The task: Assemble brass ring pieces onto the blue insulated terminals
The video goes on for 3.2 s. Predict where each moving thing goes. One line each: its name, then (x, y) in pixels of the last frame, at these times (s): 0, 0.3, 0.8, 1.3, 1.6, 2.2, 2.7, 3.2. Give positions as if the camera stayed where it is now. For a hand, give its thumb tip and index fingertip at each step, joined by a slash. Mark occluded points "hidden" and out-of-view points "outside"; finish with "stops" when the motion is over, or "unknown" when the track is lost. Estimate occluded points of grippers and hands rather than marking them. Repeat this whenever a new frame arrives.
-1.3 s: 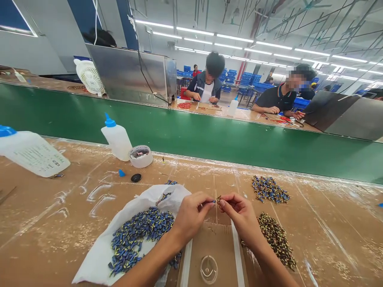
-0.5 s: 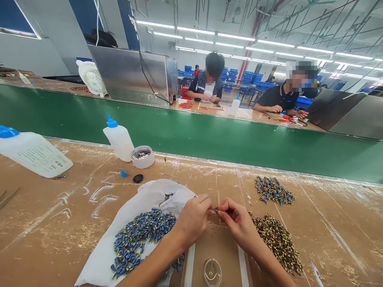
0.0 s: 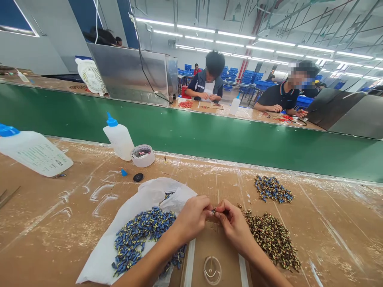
blue insulated terminal: (212, 210) (211, 206) (211, 201) (210, 205) (210, 207) (212, 207) (211, 206) (210, 204)
brass ring piece: (215, 210) (213, 204) (213, 200) (214, 197) (212, 205) (216, 206) (213, 204) (211, 203)
left hand: (206, 213)/(209, 218) (209, 208)/(209, 211) (212, 201)/(207, 211) unknown
right hand: (215, 213)/(218, 218) (214, 206)/(216, 209) (212, 202)/(215, 203) (217, 197)/(215, 201) (211, 204)/(216, 210) (218, 205)/(215, 208) (212, 204)/(214, 212) (212, 201)/(213, 208)

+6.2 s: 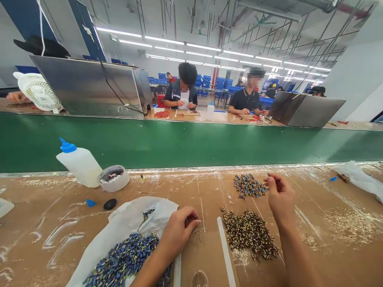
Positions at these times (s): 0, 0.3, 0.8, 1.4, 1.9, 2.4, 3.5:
pile of assembled blue and brass terminals: (250, 187) (249, 184) (241, 180) (223, 154) (269, 160) stops
right hand: (267, 177)/(265, 173) (254, 188)/(266, 174) (233, 186)/(246, 169) (218, 156)/(228, 150) (236, 156)/(239, 156) (227, 188)/(223, 190) outside/(192, 274)

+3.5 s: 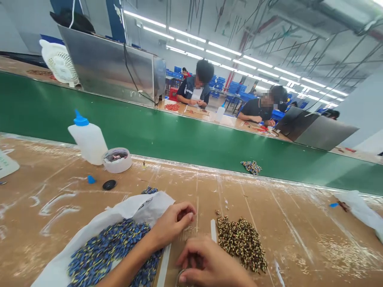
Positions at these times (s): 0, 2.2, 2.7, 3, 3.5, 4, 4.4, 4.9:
thin wooden glue pick: hidden hidden hidden (188, 275) (207, 232) (207, 218) stops
left hand: (194, 215)/(197, 218) (196, 214)/(197, 218) (195, 214)/(197, 216) (196, 221)/(199, 220) (203, 228)/(204, 228) stops

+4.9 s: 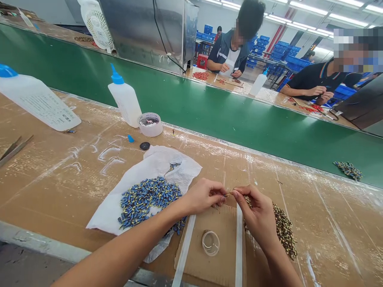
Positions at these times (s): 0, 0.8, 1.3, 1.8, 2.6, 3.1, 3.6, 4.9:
blue insulated terminal: (226, 195) (223, 196) (221, 191) (222, 185) (223, 189) (221, 193) (222, 194) (220, 197)
brass ring piece: hidden hidden hidden (232, 181) (227, 187) (224, 193) (225, 194) (222, 196)
thin wooden glue pick: (231, 192) (211, 242) stops
left hand: (226, 200)/(229, 201) (225, 197)/(228, 198) (224, 192)/(223, 195) (224, 187)/(227, 189) (224, 191)/(224, 196) (216, 194)/(218, 199) (218, 196)/(219, 202) (218, 197)/(216, 203)
right hand: (236, 194)/(235, 195) (231, 210)/(226, 204) (244, 186)/(241, 190) (238, 183)/(234, 184) (230, 192)/(229, 192) (226, 196)/(228, 201) (226, 198)/(228, 202) (223, 198)/(223, 204)

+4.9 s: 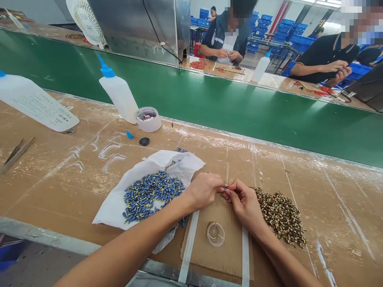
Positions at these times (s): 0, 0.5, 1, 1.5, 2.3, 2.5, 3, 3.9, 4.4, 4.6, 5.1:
blue insulated terminal: (223, 188) (221, 182) (223, 181) (245, 171) (281, 154) stops
brass ring piece: (226, 187) (224, 180) (227, 180) (248, 170) (283, 154) stops
left hand: (221, 188)/(219, 194) (225, 185)/(219, 193) (232, 182)/(223, 200) (171, 192)/(172, 183) (167, 178)/(171, 181) (135, 202)/(140, 202) outside (142, 265)/(149, 272) (224, 185)/(226, 187) (226, 184)/(230, 182) (226, 189)/(226, 190)
right hand: (227, 189)/(227, 195) (232, 185)/(227, 179) (229, 187)/(223, 182) (280, 146)/(278, 149) (267, 173)/(260, 170) (266, 179)/(261, 175) (261, 183)/(258, 177) (258, 183)/(254, 178) (220, 233)/(215, 223) (214, 232)/(214, 234) (219, 230)/(217, 243)

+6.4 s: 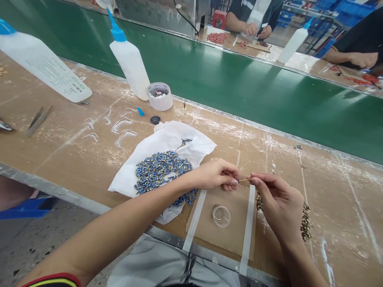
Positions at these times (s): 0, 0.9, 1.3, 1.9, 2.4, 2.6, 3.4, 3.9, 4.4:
thin wooden glue pick: (245, 180) (237, 213) (220, 216) stops
blue insulated terminal: (238, 182) (240, 184) (240, 177) (240, 176) (239, 174) (239, 175) (242, 173) (238, 173) (236, 176)
brass ring piece: hidden hidden hidden hidden hidden (272, 174) (246, 170) (242, 173) (240, 176)
left hand: (239, 185)/(239, 186) (240, 184)/(243, 186) (243, 178)/(244, 181) (244, 178)/(240, 179) (241, 176)/(239, 178) (241, 177)/(239, 178) (243, 175)/(244, 177) (234, 173)/(234, 176) (228, 175)/(231, 178)
right hand: (253, 180)/(252, 177) (247, 211)/(244, 213) (224, 218)/(218, 221) (288, 175)/(285, 174) (270, 177)/(268, 178) (271, 174)/(272, 175) (247, 175)/(247, 174) (243, 178)/(242, 179) (240, 180)/(243, 183)

